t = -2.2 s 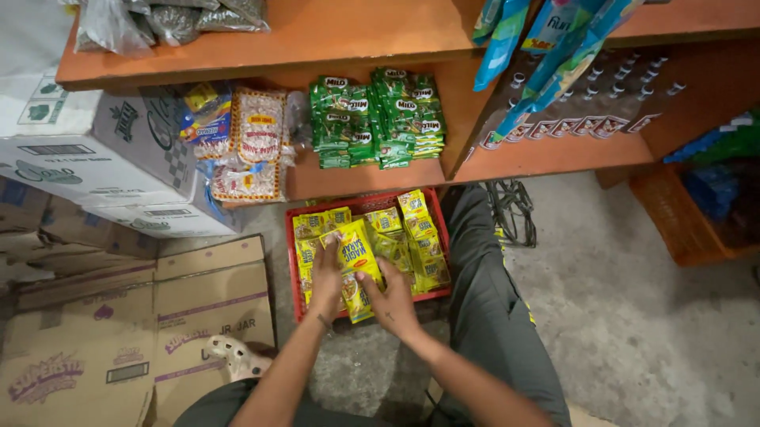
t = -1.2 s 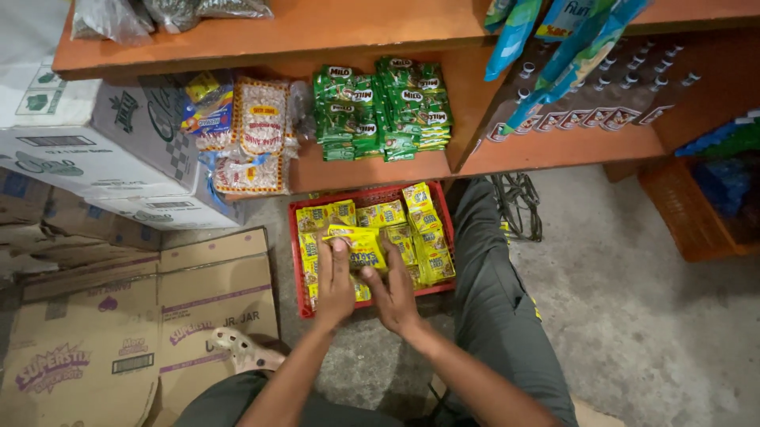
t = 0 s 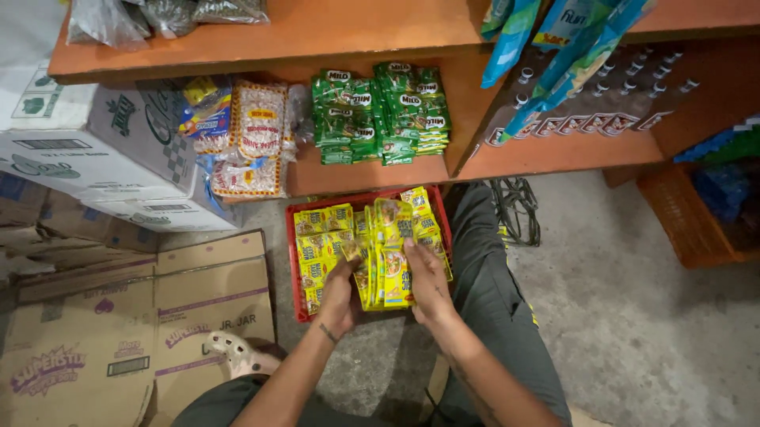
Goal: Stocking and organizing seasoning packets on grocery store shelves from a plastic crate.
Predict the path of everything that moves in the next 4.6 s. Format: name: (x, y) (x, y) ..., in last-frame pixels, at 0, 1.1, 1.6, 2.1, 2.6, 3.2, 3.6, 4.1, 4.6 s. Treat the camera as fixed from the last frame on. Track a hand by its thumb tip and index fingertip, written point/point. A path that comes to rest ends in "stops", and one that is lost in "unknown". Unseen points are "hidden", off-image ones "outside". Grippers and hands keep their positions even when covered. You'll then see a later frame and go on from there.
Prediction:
bunch of yellow Magic Sarap packets: (387, 254) (342, 255) (343, 256) (346, 258) (385, 249) (387, 248) (370, 232) (351, 129) outside
left hand: (354, 256)/(369, 249) (335, 263)/(310, 241) (349, 285)/(334, 262) (330, 257)/(324, 239) (342, 244)/(356, 247) (359, 246)/(371, 245) (366, 249)/(363, 232) (363, 168)/(346, 133) outside
right hand: (410, 244)/(395, 243) (362, 279)/(371, 246) (364, 283)/(374, 245) (359, 281)/(372, 248) (413, 235)/(396, 235) (416, 239)/(402, 236) (384, 242)/(386, 242) (377, 139)/(386, 103) outside

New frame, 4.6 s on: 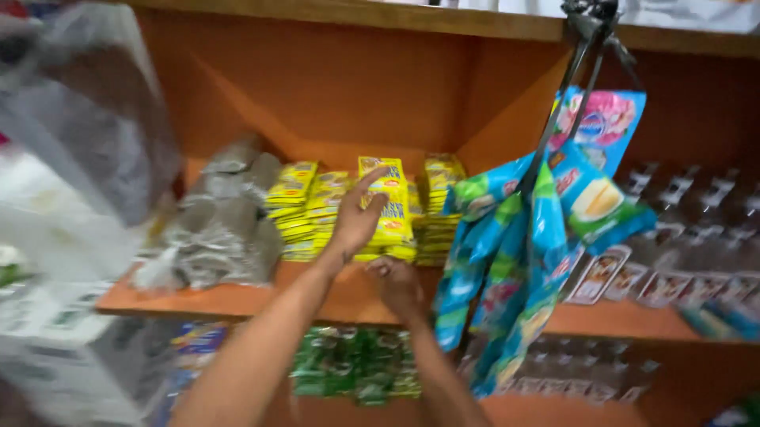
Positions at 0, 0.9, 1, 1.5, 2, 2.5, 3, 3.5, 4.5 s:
bunch of yellow Magic Sarap packets: (386, 206) (404, 177) (403, 183) hidden hidden hidden hidden hidden hidden
left hand: (382, 194)/(382, 168) (406, 153)/(386, 144) (393, 145)/(378, 132) (300, 406)/(301, 396) outside outside outside outside outside
right hand: (368, 269)/(369, 269) (361, 258)/(364, 257) (371, 268)/(368, 261) (356, 302)/(359, 308) outside outside outside outside outside/(352, 412)

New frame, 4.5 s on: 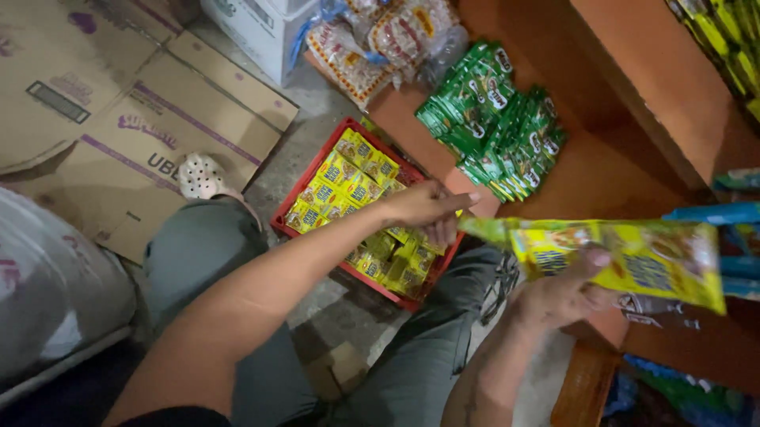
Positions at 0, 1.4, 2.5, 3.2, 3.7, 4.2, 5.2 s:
bunch of yellow Magic Sarap packets: (594, 253) (493, 233) (577, 257) (500, 244) (473, 244) (471, 234) (502, 244)
left hand: (475, 197)/(453, 232) (481, 241)/(488, 225) (476, 237)/(449, 279) (475, 197)/(485, 188) (490, 216)/(493, 220) (481, 234)/(466, 196) (488, 240)/(469, 202)
right hand: (600, 251)/(604, 237) (471, 248)/(498, 233) (570, 262)/(573, 249) (505, 265)/(510, 248) (466, 255)/(469, 245) (451, 256)/(486, 244) (492, 243)/(509, 239)

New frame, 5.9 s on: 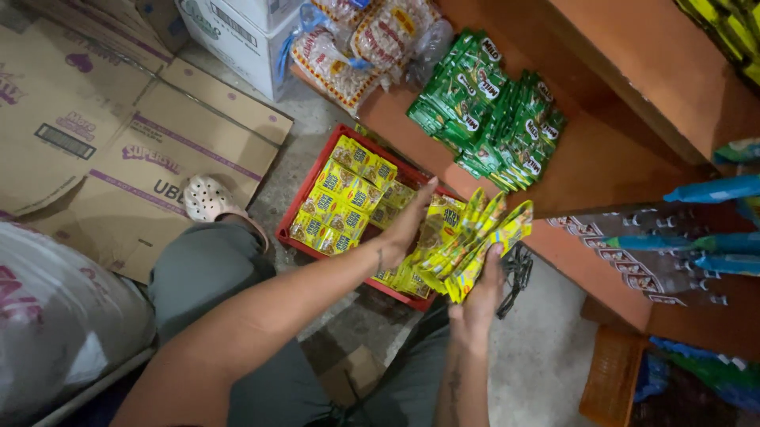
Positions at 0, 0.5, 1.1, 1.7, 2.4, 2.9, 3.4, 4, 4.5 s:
bunch of yellow Magic Sarap packets: (471, 246) (449, 233) (435, 241) (443, 229) (492, 190) outside outside outside hidden
left hand: (432, 183)/(449, 192) (451, 209)/(447, 207) (449, 201)/(446, 221) (454, 188)/(458, 206) (493, 185)/(485, 128) outside outside outside (670, 33)/(686, 9)
right hand: (500, 248)/(481, 231) (443, 247)/(460, 224) (467, 253)/(495, 219) (467, 251)/(464, 233) (492, 187)/(493, 165) outside outside outside (749, 23)/(733, 28)

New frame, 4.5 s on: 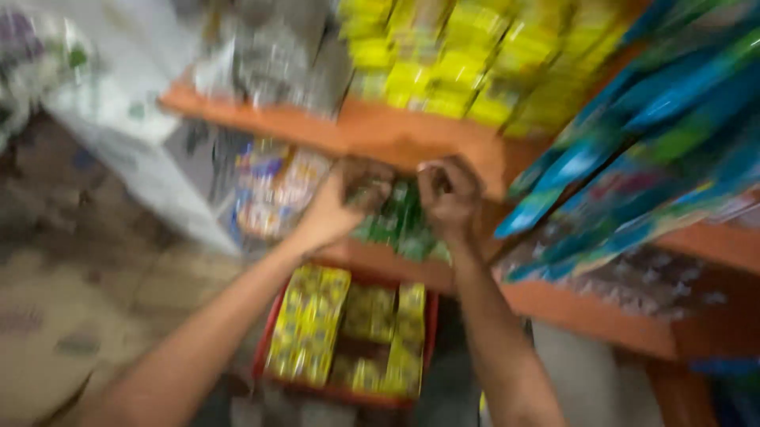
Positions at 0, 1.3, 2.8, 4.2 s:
bunch of yellow Magic Sarap packets: hidden (365, 369) (364, 334) (344, 380)
left hand: (377, 191)/(384, 174) (332, 351)/(324, 335) (324, 398)/(335, 395) (337, 394)/(325, 385)
right hand: (423, 167)/(422, 170) (374, 347)/(373, 344) (368, 327)/(355, 311) (349, 396)/(346, 347)

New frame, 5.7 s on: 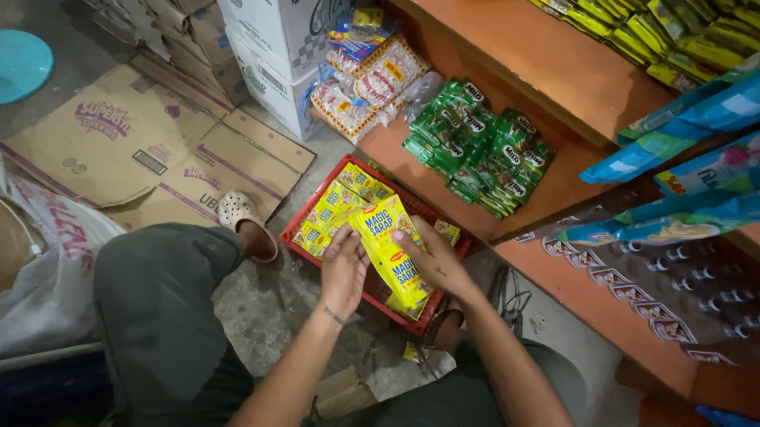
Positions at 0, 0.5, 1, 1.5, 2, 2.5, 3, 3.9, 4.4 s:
bunch of yellow Magic Sarap packets: (389, 250) (378, 244) (393, 232) (437, 217) (410, 228) (412, 218) (462, 178) outside outside
left hand: (354, 234)/(360, 224) (372, 239)/(363, 229) (386, 241)/(363, 213) (363, 245)/(387, 266) (365, 233)/(379, 220) (404, 237)/(385, 209) (463, 208)/(455, 167) outside outside
right hand: (396, 235)/(393, 227) (380, 246)/(383, 223) (387, 247)/(391, 214) (459, 210)/(451, 200) (426, 213)/(417, 209) (429, 211)/(419, 203) (487, 183)/(493, 157) (502, 128)/(574, 79) (501, 125)/(560, 80)

